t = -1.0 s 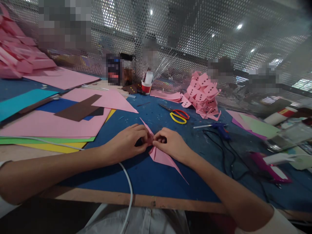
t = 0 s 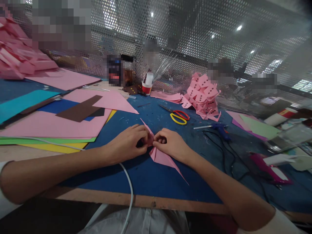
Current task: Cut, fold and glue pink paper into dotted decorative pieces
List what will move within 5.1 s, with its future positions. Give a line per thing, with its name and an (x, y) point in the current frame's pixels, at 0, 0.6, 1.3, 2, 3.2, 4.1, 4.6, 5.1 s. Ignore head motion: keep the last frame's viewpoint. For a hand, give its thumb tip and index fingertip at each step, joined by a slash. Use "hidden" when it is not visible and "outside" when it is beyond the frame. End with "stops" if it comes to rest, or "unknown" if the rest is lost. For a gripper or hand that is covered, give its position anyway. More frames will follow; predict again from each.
folded pink paper piece: (158, 153) (158, 154) (158, 154) (158, 154) (159, 151) (173, 108) (170, 125) (168, 140)
left hand: (148, 144)/(146, 146) (145, 145)/(149, 144) (143, 146)/(150, 150) (139, 147)/(146, 153) (147, 136)/(155, 132) (158, 118)/(154, 119) (163, 131)/(157, 138) (163, 140)/(158, 143)
right hand: (155, 144)/(155, 143) (156, 144)/(155, 143) (156, 145)/(155, 143) (157, 145)/(155, 144) (161, 147)/(165, 146) (192, 109)/(187, 111) (185, 113)/(185, 124) (185, 112)/(176, 117)

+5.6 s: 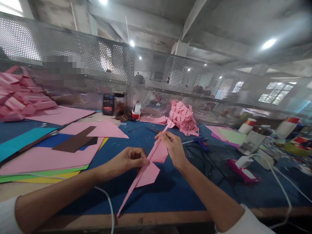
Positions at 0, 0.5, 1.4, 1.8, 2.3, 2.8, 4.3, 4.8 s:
folded pink paper piece: (152, 162) (151, 166) (147, 147) (147, 145) (145, 140) (145, 139) (140, 132) (139, 134)
left hand: (150, 161)/(144, 165) (149, 164)/(145, 167) (144, 149)/(142, 152) (145, 150)/(143, 152) (142, 147)/(141, 149) (143, 148)/(142, 151) (142, 147)/(140, 148) (140, 146)/(137, 149)
right hand: (161, 132)/(155, 138) (167, 130)/(159, 138) (156, 137)/(154, 144) (153, 139)/(154, 145) (153, 141)/(153, 147) (153, 141)/(154, 148) (141, 155)/(142, 158) (146, 153)/(144, 149)

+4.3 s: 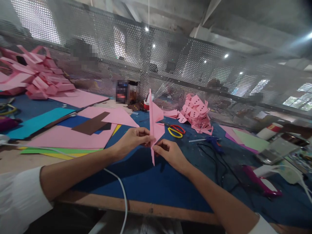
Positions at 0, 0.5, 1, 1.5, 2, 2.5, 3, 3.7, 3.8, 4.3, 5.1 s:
left hand: (155, 139)/(153, 140) (154, 138)/(150, 140) (155, 139)/(153, 141) (154, 142)/(154, 143) (154, 143)/(155, 143) (155, 144)/(155, 144) (155, 145)/(156, 145) (157, 146)/(158, 143) (158, 146)/(158, 145) (154, 138)/(155, 143) (155, 140)/(154, 143)
right hand: (154, 147)/(154, 150) (159, 145)/(157, 142) (156, 148)/(153, 143) (156, 148)/(154, 144) (157, 147)/(154, 145) (157, 147)/(156, 144) (156, 147)/(156, 145) (158, 145)/(158, 141) (158, 144)/(158, 142) (158, 143)/(166, 138) (155, 144)/(154, 140)

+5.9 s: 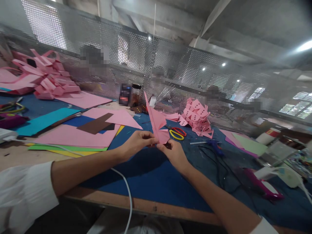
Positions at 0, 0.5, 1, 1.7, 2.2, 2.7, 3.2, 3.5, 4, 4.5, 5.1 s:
folded pink paper piece: (159, 128) (158, 129) (157, 129) (158, 130) (157, 130) (158, 131) (157, 132) (157, 133) (157, 137) (152, 141) (153, 162)
left hand: (159, 140)/(156, 144) (158, 140)/(157, 142) (158, 139)/(155, 141) (158, 136)/(155, 140) (156, 134)/(154, 139) (157, 133)/(155, 137) (156, 133)/(153, 137) (156, 134)/(153, 137) (155, 129)/(153, 135) (152, 128)/(151, 133) (161, 146)/(157, 156)
right hand: (157, 144)/(157, 143) (158, 145)/(155, 141) (157, 144)/(156, 146) (158, 144)/(158, 150) (159, 143)/(156, 149) (157, 146)/(157, 151) (156, 147)/(157, 154) (154, 149)/(155, 153) (153, 152)/(157, 161) (154, 152)/(152, 150) (164, 139)/(162, 140)

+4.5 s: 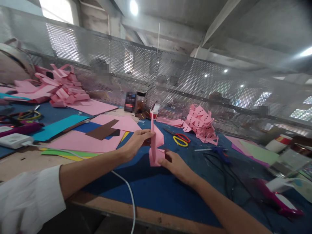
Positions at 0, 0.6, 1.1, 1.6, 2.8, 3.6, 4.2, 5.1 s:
folded pink paper piece: (156, 147) (158, 169) (157, 170) (157, 171) (156, 173) (159, 170) (161, 171) (162, 167)
left hand: (157, 135)/(155, 140) (165, 153)/(161, 163) (164, 153)/(156, 159) (163, 152)/(154, 158) (162, 151)/(160, 159) (163, 153)/(164, 158) (167, 156)/(168, 151) (167, 159)/(162, 162)
right hand: (158, 159)/(156, 157) (168, 145)/(166, 147) (168, 145)/(165, 149) (165, 148)/(165, 150) (165, 153)/(162, 151) (166, 153)/(161, 151) (164, 150)/(165, 153) (168, 146)/(170, 154)

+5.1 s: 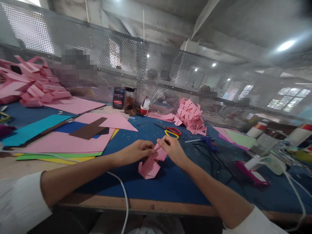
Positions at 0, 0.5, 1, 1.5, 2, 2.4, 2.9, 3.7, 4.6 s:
folded pink paper piece: (153, 160) (153, 158) (153, 156) (153, 158) (154, 155) (154, 155) (154, 153) (153, 157) (154, 153)
right hand: (158, 140)/(161, 147) (159, 139)/(161, 148) (161, 137)/(168, 146) (156, 142)/(159, 147) (160, 137)/(165, 147) (162, 137)/(168, 146) (164, 134)/(172, 145) (157, 141)/(160, 148) (164, 135)/(170, 146)

